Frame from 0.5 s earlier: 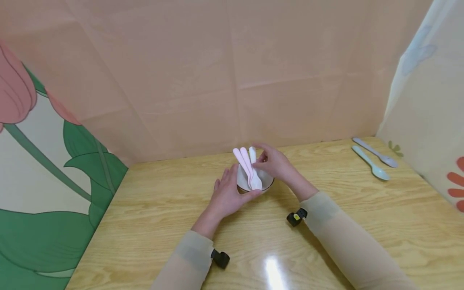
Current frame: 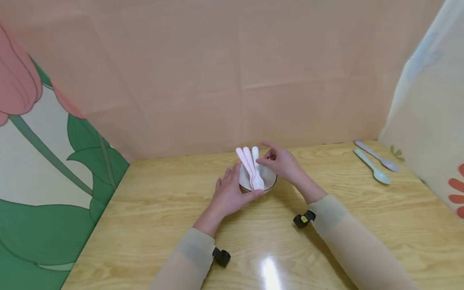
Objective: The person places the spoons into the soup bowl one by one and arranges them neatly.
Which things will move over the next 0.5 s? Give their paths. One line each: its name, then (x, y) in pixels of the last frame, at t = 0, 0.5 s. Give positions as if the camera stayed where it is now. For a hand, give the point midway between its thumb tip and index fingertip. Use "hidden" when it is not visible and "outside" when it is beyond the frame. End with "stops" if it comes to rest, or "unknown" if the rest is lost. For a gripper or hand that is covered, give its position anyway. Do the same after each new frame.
right hand: (268, 152) (286, 148)

